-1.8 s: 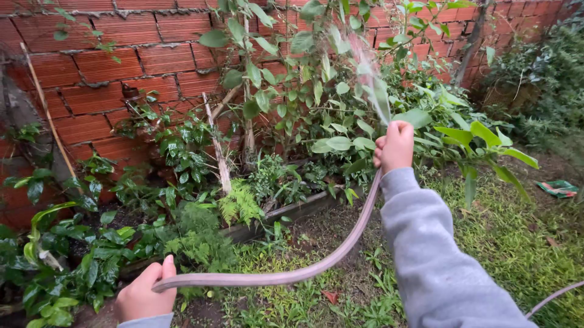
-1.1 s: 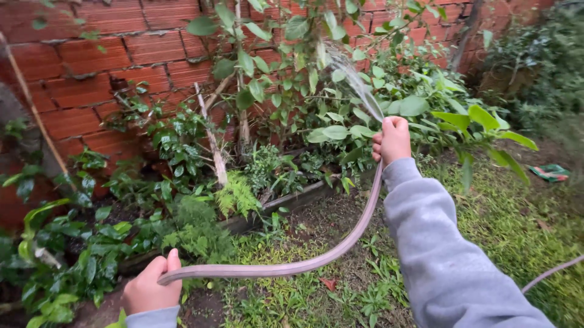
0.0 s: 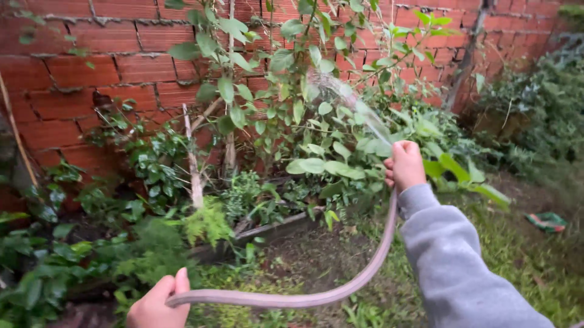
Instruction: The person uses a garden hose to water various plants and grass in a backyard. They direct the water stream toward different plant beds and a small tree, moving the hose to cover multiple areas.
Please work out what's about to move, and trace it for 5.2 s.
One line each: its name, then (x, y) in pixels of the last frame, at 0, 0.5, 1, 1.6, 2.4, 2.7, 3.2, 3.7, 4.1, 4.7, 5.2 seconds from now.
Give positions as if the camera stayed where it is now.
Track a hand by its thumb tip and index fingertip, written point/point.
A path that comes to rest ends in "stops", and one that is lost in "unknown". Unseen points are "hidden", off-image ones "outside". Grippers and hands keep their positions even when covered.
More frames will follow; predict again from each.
pinkish-gray garden hose: (328, 297) (399, 259) (377, 258) (365, 265) (385, 275) (392, 274) (396, 267) (405, 271) (408, 275) (407, 276) (403, 256)
left hand: (179, 274)/(174, 302) (256, 254)/(257, 281) (229, 271)/(228, 298) (217, 281)/(223, 313) (248, 265)/(245, 290) (256, 262)/(252, 286) (259, 258)/(255, 287) (272, 260)/(269, 289) (280, 261)/(276, 289) (276, 261)/(274, 287) (281, 251)/(277, 277)
right hand: (399, 147)/(398, 148) (463, 112)/(463, 114) (415, 104)/(413, 105) (411, 122)/(407, 123) (434, 145)/(431, 146) (447, 142)/(446, 142) (472, 149)/(469, 149) (489, 158)/(487, 158) (495, 166)/(492, 168) (489, 168)/(487, 168) (482, 147)/(481, 147)

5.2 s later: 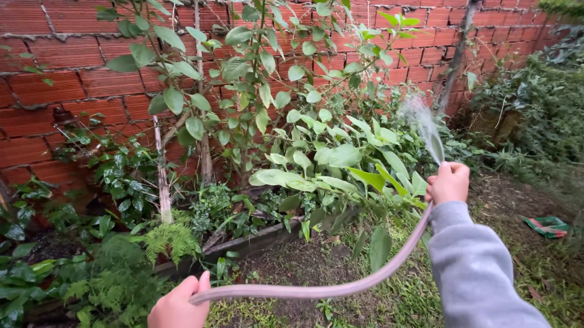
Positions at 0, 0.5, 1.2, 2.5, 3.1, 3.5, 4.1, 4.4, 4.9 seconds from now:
pinkish-gray garden hose: (339, 291) (327, 279) (331, 277) (341, 288) (346, 283) (342, 282) stops
left hand: (204, 278)/(195, 307) (196, 275)/(188, 304) (200, 272)/(191, 301) (213, 272)/(203, 300) (220, 264)/(217, 289) (213, 265)/(209, 291) stops
right hand: (444, 165)/(443, 166) (429, 159)/(427, 160) (433, 160)/(431, 161) (458, 193)/(457, 195) (472, 189)/(471, 189) (456, 181)/(455, 180) (470, 186)/(470, 185) (462, 186)/(464, 184) (461, 183)/(462, 183)

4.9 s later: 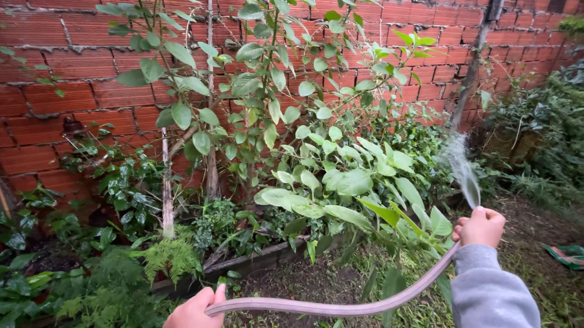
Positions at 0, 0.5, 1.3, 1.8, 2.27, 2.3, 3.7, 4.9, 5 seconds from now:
pinkish-gray garden hose: (351, 311) (353, 308) (352, 301) (353, 303) (339, 306) (339, 306) (342, 316) outside outside
left hand: (219, 290)/(207, 320) (221, 288)/(208, 317) (220, 287)/(210, 317) (218, 287)/(210, 317) (206, 290)/(197, 319) (205, 290)/(196, 320) (199, 293)/(190, 324) (174, 304)/outside (165, 309)/outside
right hand: (481, 210)/(482, 210) (489, 214)/(490, 212) (505, 215)/(507, 213) (494, 206)/(497, 204) (471, 191)/(472, 191) (469, 191)/(470, 191) (473, 206)/(473, 205) (426, 212)/(423, 209) (416, 213)/(415, 213)

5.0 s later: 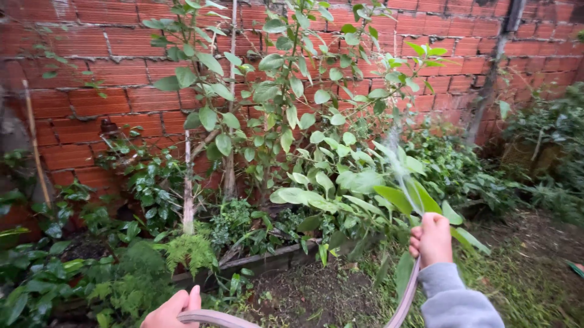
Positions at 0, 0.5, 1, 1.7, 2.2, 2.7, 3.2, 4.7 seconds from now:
pinkish-gray garden hose: (393, 323) outside outside outside outside outside (247, 323) outside
left hand: (191, 292)/(188, 317) (194, 297)/(185, 327) (208, 290)/(201, 316) (198, 289)/(190, 314) (158, 308)/outside (130, 310)/outside (72, 309)/outside outside
right hand: (428, 216)/(427, 215) (435, 216)/(430, 214) (458, 242)/(451, 242) (419, 241)/(411, 241) (374, 213)/(369, 212) (360, 194)/(355, 193) (333, 185)/(331, 187) (217, 197)/(215, 194)

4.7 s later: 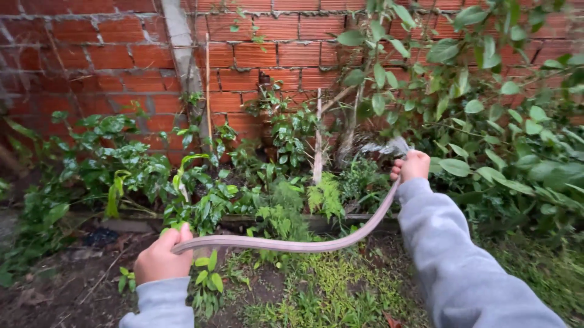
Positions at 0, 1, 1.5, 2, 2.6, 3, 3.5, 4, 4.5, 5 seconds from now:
pinkish-gray garden hose: (306, 247) (344, 277) (370, 259) (375, 260) (363, 267) (332, 271) (306, 278) (341, 279) (350, 291) (345, 285)
left hand: (183, 228)/(176, 251) (219, 223)/(211, 250) (248, 206)/(242, 232) (256, 205)/(248, 230) (243, 214)/(236, 240) (197, 231)/(194, 257) (165, 246)/(162, 276) (213, 234)/(204, 259) (226, 234)/(219, 264) (216, 238)/(211, 265)
right hand: (413, 154)/(409, 151) (454, 171)/(450, 170) (487, 170)/(484, 170) (460, 162)/(462, 165) (443, 153)/(441, 157) (393, 138)/(391, 142) (356, 140)/(357, 145) (416, 169)/(416, 175) (432, 198)/(431, 202) (430, 184)/(427, 188)

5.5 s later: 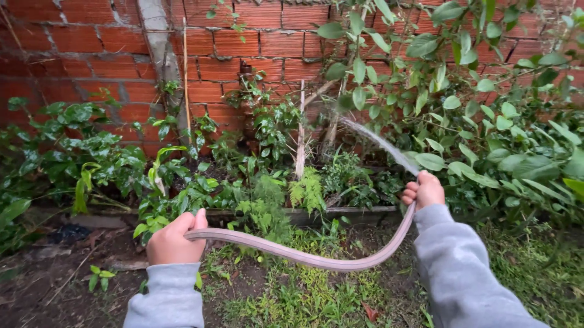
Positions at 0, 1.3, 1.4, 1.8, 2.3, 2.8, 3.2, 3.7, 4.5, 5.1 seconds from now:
pinkish-gray garden hose: (324, 263) (395, 244) (397, 244) (420, 241) (428, 242) (420, 269) (384, 300) outside outside outside
left hand: (198, 213)/(191, 240) (285, 185)/(275, 205) (291, 183)/(280, 204) (314, 181)/(302, 199) (317, 195)/(304, 213) (295, 222)/(284, 242) (242, 284)/(231, 316) outside outside unknown
right hand: (425, 173)/(421, 177) (537, 172)/(527, 170) (531, 180)/(521, 176) (564, 184)/(554, 180) (553, 175)/(555, 179) (509, 174)/(506, 174) (418, 177)/(420, 181) (384, 191)/(387, 194) (352, 199)/(350, 200) (195, 306)/(198, 310)

